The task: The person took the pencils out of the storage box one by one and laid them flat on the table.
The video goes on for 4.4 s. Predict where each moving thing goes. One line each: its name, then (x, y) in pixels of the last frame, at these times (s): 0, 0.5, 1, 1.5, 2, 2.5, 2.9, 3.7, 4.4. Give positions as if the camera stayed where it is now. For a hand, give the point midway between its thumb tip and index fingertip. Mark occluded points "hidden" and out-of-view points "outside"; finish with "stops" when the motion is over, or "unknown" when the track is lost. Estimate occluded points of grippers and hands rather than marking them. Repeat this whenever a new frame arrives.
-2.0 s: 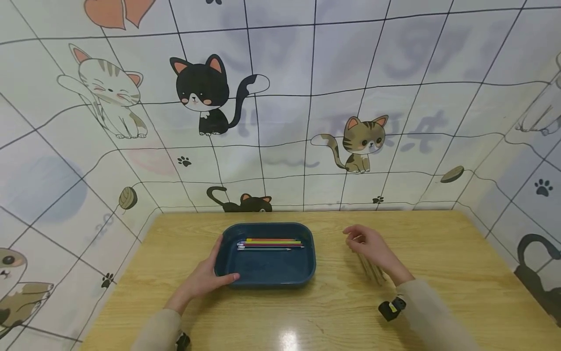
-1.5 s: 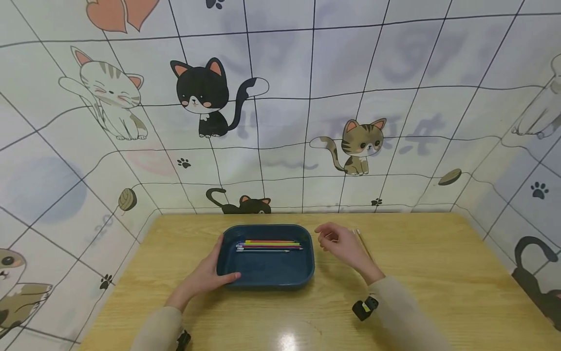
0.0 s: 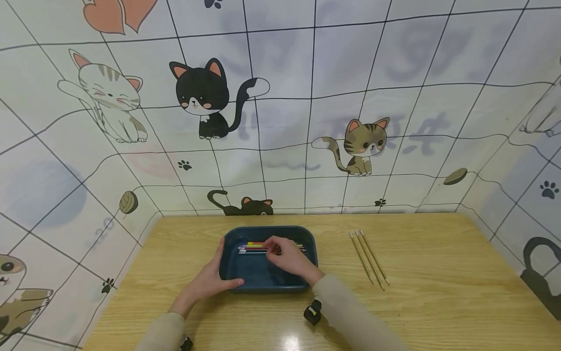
teal pencil with white eraser: (264, 253) (264, 253) (265, 252) (263, 260) (262, 264) (262, 265) (263, 263) (267, 253) (278, 252)
right hand: (268, 252) (262, 251) (262, 254) (263, 260) (265, 264) (266, 264) (266, 263) (268, 251) (279, 251)

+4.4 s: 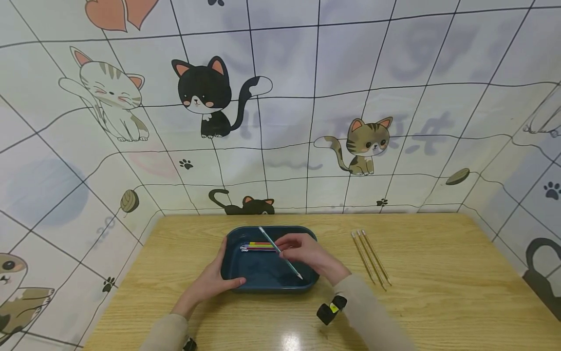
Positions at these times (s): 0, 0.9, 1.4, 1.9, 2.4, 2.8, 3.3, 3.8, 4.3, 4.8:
teal pencil with white eraser: (280, 253) (310, 257) (336, 258) (363, 261) (378, 259) (385, 258) stops
right hand: (281, 251) (310, 256) (336, 254) (363, 257) (379, 256) (385, 253) (384, 252) (384, 252) (385, 247) (367, 245)

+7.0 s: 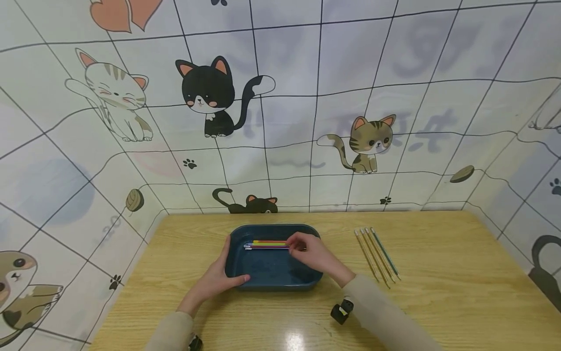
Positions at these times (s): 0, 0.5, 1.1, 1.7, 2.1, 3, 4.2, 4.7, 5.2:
dark blue pencil with white eraser: (278, 249) (278, 249) (278, 250) (276, 259) (276, 262) (272, 262) (298, 256) (316, 258) (339, 256)
right hand: (292, 248) (282, 250) (280, 254) (279, 263) (281, 266) (277, 265) (303, 258) (321, 260) (343, 256)

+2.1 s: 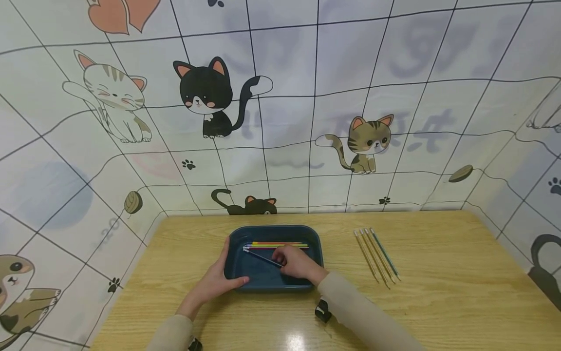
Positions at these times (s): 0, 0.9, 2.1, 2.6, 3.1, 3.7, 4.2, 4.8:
dark blue pencil with white eraser: (275, 263) (271, 264) (296, 255) (314, 257) (338, 256) (367, 255) (384, 255) (395, 257)
right hand: (280, 267) (276, 266) (302, 259) (320, 260) (342, 257) (371, 255) (388, 256) (399, 260)

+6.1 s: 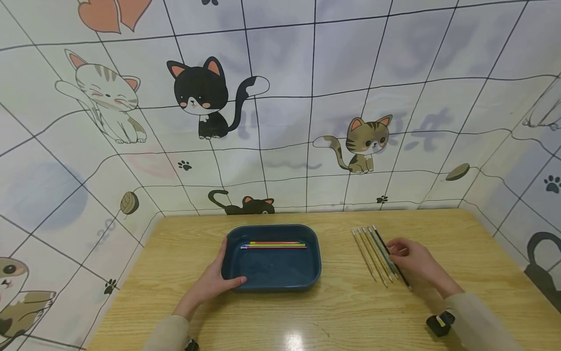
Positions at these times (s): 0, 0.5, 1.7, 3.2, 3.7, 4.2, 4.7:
red pencil with white eraser: (274, 248) (274, 248) (274, 248) (274, 248) (273, 249) (274, 255) (273, 262)
right hand: (391, 252) (368, 250) (318, 243) (274, 252) (275, 252) (276, 257) (277, 263)

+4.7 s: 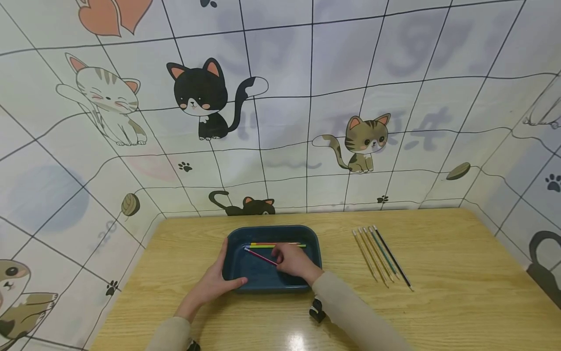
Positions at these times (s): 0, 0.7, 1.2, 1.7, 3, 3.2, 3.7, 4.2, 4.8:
red pencil with white eraser: (273, 262) (271, 264) (271, 259) (277, 252) (327, 253) (341, 255) (369, 259) (393, 256) (403, 257)
right hand: (278, 263) (274, 267) (273, 260) (278, 253) (330, 252) (342, 254) (369, 257) (397, 257) (406, 255)

